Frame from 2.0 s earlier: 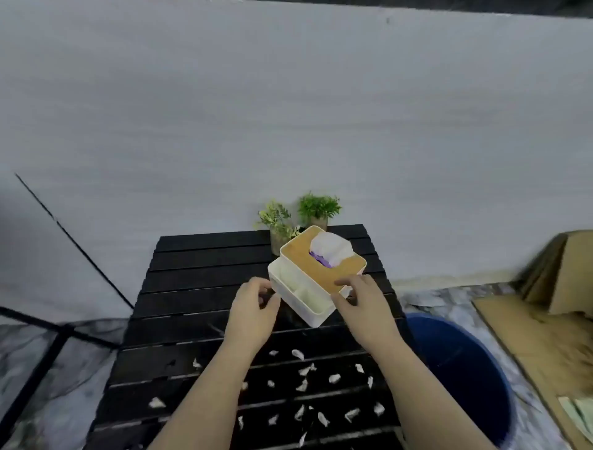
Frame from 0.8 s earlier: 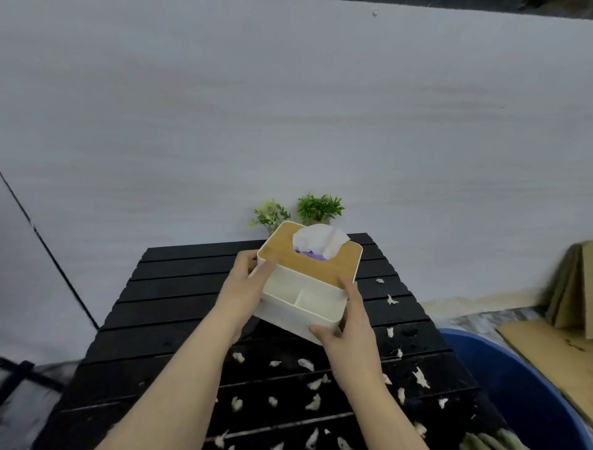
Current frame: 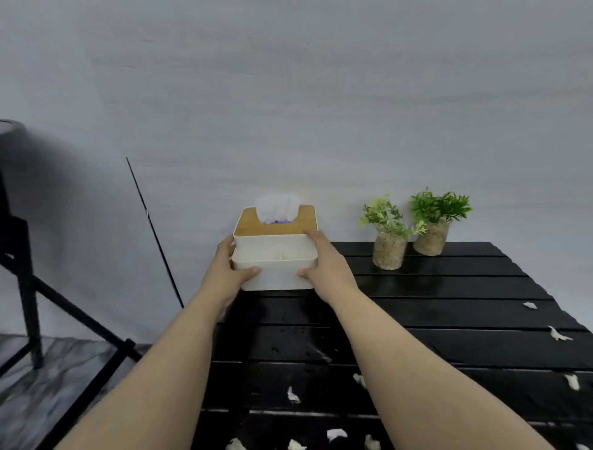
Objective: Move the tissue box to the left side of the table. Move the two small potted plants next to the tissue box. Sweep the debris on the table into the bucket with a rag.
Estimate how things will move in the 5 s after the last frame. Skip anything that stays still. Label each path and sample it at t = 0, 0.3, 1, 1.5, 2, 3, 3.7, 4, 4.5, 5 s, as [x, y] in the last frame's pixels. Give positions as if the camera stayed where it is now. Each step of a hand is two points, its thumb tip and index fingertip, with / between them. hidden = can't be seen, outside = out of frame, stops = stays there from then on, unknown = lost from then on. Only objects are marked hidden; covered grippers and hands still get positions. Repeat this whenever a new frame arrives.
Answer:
light green potted plant: [390, 235] [390, 235] [389, 234] [355, 231] [339, 233] stops
dark green potted plant: [435, 223] [435, 223] [435, 223] [420, 222] [380, 238] stops
white debris scraps: [335, 433] [335, 433] [335, 433] [335, 433] [335, 433] [335, 433] [335, 433] [335, 433] [335, 433] outside
left hand: [260, 268]/[239, 234] [246, 261]/[227, 221] [414, 246]/[375, 230] [378, 243]/[352, 231] [357, 248]/[330, 230] outside outside outside outside outside
right hand: [301, 269]/[305, 227] [317, 268]/[313, 223] [430, 232]/[459, 222] [404, 231]/[419, 224] [376, 248]/[400, 226] outside outside outside outside outside

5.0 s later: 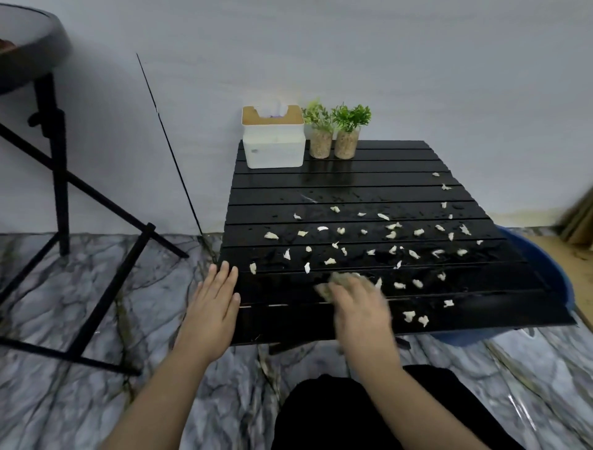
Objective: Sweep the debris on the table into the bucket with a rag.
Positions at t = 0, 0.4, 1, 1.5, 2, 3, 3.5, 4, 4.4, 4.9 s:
olive green rag: [339, 287] [303, 309] [269, 264] [291, 257] [321, 224] [333, 221] [299, 197] [334, 174] [369, 193] [301, 182]
white debris scraps: [380, 260] [393, 264] [393, 264] [393, 264] [386, 257] [393, 246] [402, 210] [402, 210] [414, 220] [408, 234]
left hand: [236, 290]/[232, 263] [238, 290]/[233, 264] [233, 256]/[231, 234] [236, 256]/[233, 234] [249, 228]/[244, 210] [248, 227]/[245, 209] [276, 213]/[271, 195] [277, 212]/[271, 195] [247, 189]/[243, 177] [253, 192]/[249, 178]
right hand: [344, 307]/[333, 292] [263, 321]/[262, 304] [243, 269]/[241, 257] [284, 271]/[280, 253] [316, 237]/[315, 220] [336, 238]/[331, 220] [293, 208]/[297, 190] [336, 184]/[334, 171] [372, 199]/[373, 187] [300, 188]/[303, 177]

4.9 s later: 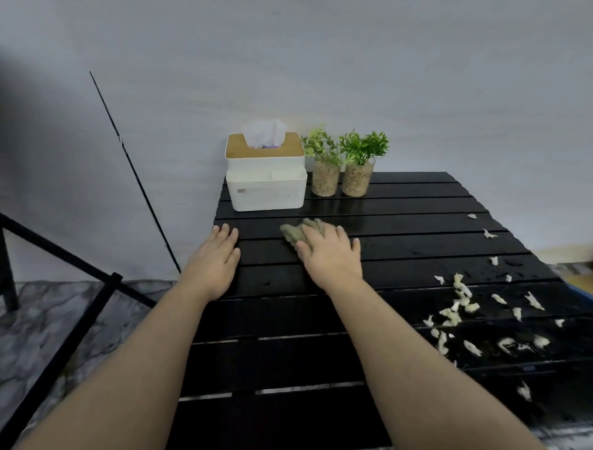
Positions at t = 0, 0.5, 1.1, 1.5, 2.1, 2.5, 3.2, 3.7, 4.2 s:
olive green rag: [302, 232] [272, 225] [334, 223] [416, 222] outside [480, 428] [417, 403] [473, 429] [472, 305]
white debris scraps: [463, 315] [463, 315] [463, 315] [463, 315] [463, 315] [502, 340] [529, 338] [556, 330] [586, 327]
left hand: [237, 246]/[233, 226] [236, 246]/[233, 225] [314, 250]/[308, 228] [314, 250]/[307, 228] [360, 433]/[337, 373] [375, 396]/[350, 344] [352, 345]/[338, 306] [364, 331]/[350, 293] [364, 332]/[350, 295]
right hand: [301, 240]/[304, 224] [271, 231]/[274, 219] [340, 226]/[339, 211] [422, 230]/[420, 215] outside outside/[468, 416] [430, 432]/[406, 393] outside/[463, 410] [475, 323]/[468, 293]

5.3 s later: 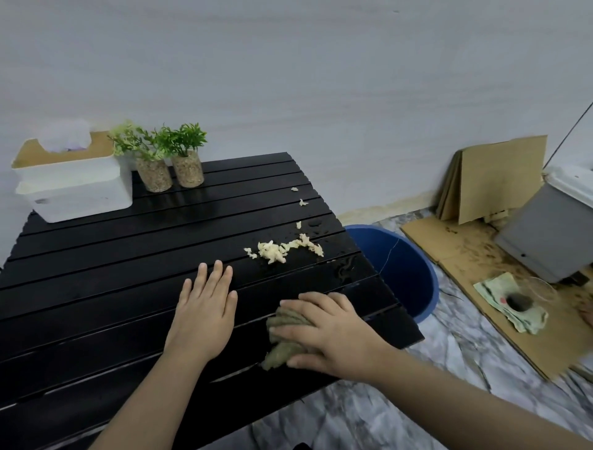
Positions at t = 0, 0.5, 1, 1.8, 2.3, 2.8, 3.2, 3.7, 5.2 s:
olive green rag: [287, 336] [287, 248] [287, 170] [294, 192] [270, 202] [263, 253] [261, 233] [276, 310] [323, 269]
white debris scraps: [283, 249] [267, 246] [277, 234] [277, 234] [277, 234] [290, 262] [298, 267] stops
left hand: [232, 287]/[226, 260] [218, 248]/[214, 228] [229, 237]/[221, 217] [230, 238]/[222, 219] [212, 247]/[204, 229] [211, 259]/[201, 238] [211, 259]/[201, 237] [204, 262]/[207, 242] [257, 237]/[255, 221]
right hand: [287, 358]/[273, 327] [290, 257]/[279, 240] [287, 171]/[288, 163] [287, 198]/[286, 189] [267, 208]/[260, 197] [265, 258]/[254, 255] [266, 237]/[256, 230] [230, 337]/[236, 301] [308, 281]/[307, 263]

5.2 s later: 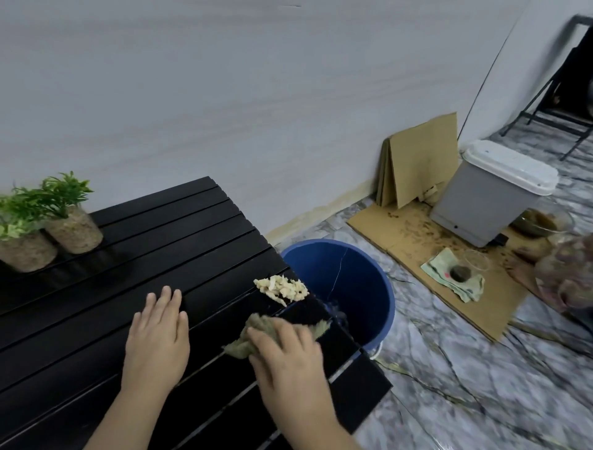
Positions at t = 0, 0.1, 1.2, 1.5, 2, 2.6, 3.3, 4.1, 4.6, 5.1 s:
olive green rag: [269, 336] [260, 333] [273, 281] [309, 253] [305, 268] [319, 282] [295, 410] [278, 411] outside outside
left hand: [181, 308]/[176, 285] [180, 311]/[177, 287] [234, 296]/[221, 271] [233, 296]/[219, 271] [231, 293]/[224, 270] [220, 394]/[203, 354] outside/[222, 397] outside outside outside
right hand: [252, 360]/[249, 333] [228, 362]/[227, 335] [260, 304]/[261, 284] [308, 255]/[305, 248] [306, 270]/[307, 259] [316, 286]/[314, 270] [286, 445]/[278, 396] outside/[257, 403] outside outside

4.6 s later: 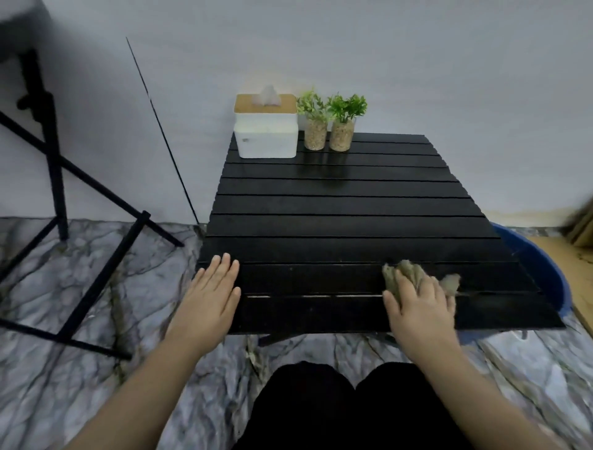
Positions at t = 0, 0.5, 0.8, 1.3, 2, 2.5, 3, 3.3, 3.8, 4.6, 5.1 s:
olive green rag: [414, 279] [394, 279] [272, 248] [289, 229] [430, 222] [389, 188] [365, 180] [351, 172] [352, 181] [315, 164] [367, 164]
left hand: [237, 288]/[234, 255] [236, 280]/[234, 252] [247, 225]/[244, 204] [256, 229]/[253, 209] [373, 218]/[368, 199] [344, 186]/[337, 171] [321, 176]/[317, 161] [259, 181]/[255, 167] [246, 180]/[243, 166] [266, 169]/[261, 156] [320, 157]/[313, 144]
right hand: [387, 293]/[398, 275] [380, 290]/[391, 272] [266, 265]/[265, 251] [282, 245]/[280, 225] [434, 229]/[431, 212] [385, 193]/[380, 184] [365, 188]/[362, 175] [339, 178]/[343, 170] [341, 186]/[345, 176] [310, 168]/[310, 158] [366, 171]/[365, 159]

